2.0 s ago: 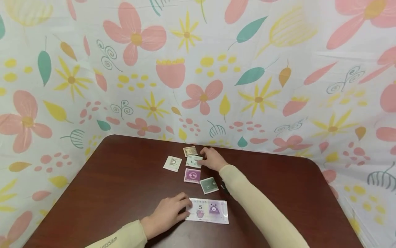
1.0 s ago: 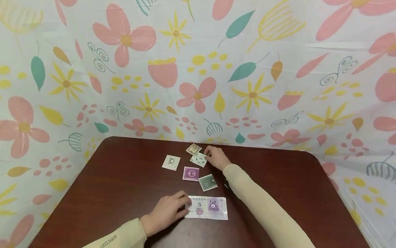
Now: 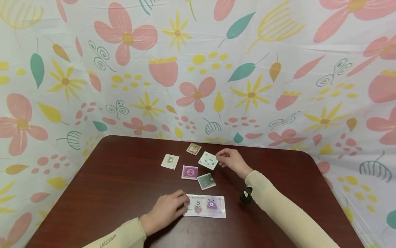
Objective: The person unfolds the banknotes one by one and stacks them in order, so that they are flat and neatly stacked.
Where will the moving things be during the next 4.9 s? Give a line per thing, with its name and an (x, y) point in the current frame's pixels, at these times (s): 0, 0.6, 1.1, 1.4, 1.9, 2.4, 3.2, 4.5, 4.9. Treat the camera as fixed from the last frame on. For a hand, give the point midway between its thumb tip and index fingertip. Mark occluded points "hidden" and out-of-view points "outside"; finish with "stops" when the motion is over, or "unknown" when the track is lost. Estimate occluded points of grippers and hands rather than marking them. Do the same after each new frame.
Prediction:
pale green 2-yuan banknote: (208, 161) (209, 173) (203, 181) (205, 182) (202, 177) (203, 177) (202, 177) (201, 181) (205, 179)
left hand: (194, 206) (197, 190) (202, 180) (203, 181) (201, 179) (201, 175) (201, 176) (200, 177) (196, 177)
right hand: (223, 157) (224, 168) (218, 175) (218, 177) (216, 172) (216, 174) (216, 174) (218, 171) (223, 173)

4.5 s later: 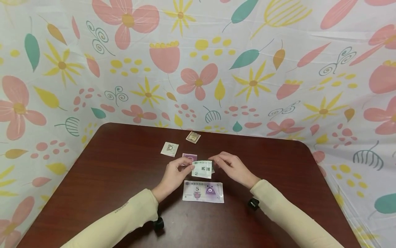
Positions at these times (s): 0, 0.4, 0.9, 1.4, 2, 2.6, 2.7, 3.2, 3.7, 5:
pale green 2-yuan banknote: (202, 169) (206, 168) (205, 169) (204, 180) (203, 189) stops
left hand: (200, 166) (196, 166) (193, 167) (194, 178) (193, 187) (193, 188) (193, 188) (186, 169) (176, 148) (171, 151)
right hand: (218, 160) (223, 162) (228, 164) (227, 180) (225, 189) stops

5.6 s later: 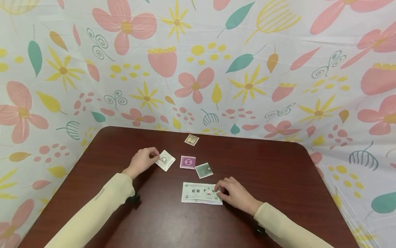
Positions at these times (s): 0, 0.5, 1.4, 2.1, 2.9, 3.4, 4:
cream 1-yuan banknote: (165, 161) (169, 164) (197, 173) (203, 177) (204, 182) (206, 183) (201, 178)
left hand: (166, 157) (169, 162) (196, 174) (200, 178) (206, 171) (206, 172) (203, 168)
right hand: (224, 193) (223, 192) (216, 169) (217, 171) (215, 173) stops

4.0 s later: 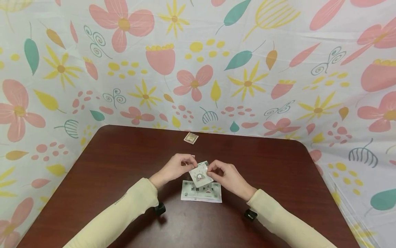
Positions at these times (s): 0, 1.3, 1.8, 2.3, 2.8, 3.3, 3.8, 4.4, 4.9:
cream 1-yuan banknote: (200, 176) (208, 174) (208, 171) (204, 175) (201, 183) (201, 189) stops
left hand: (202, 167) (199, 172) (197, 168) (195, 172) (193, 181) (192, 187) (193, 188) (193, 183) (193, 158)
right hand: (214, 173) (229, 170) (232, 169) (226, 175) (223, 184) (222, 189) (222, 190) stops

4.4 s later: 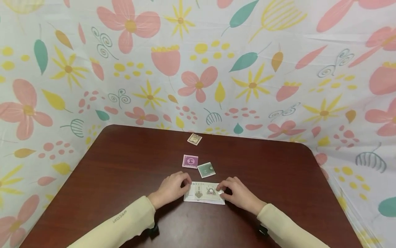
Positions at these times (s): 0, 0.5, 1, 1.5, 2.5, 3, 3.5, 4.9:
magenta banknote: (190, 161) (191, 161) (190, 162) (187, 164) (186, 158) (199, 163) (206, 167) (204, 171)
left hand: (196, 184) (197, 159) (194, 161) (191, 162) (186, 157) (203, 165) (206, 174) (205, 169)
right hand: (226, 193) (226, 194) (226, 194) (226, 193) (226, 189) (220, 170) (221, 168) (221, 166)

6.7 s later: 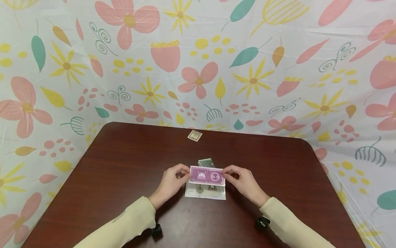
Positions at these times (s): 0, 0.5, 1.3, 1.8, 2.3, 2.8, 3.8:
magenta banknote: (207, 176) (205, 184) (205, 186) stops
left hand: (197, 173) (198, 182) (198, 186) (198, 186) (198, 182) (198, 155) (197, 137)
right hand: (228, 175) (226, 183) (225, 185) stops

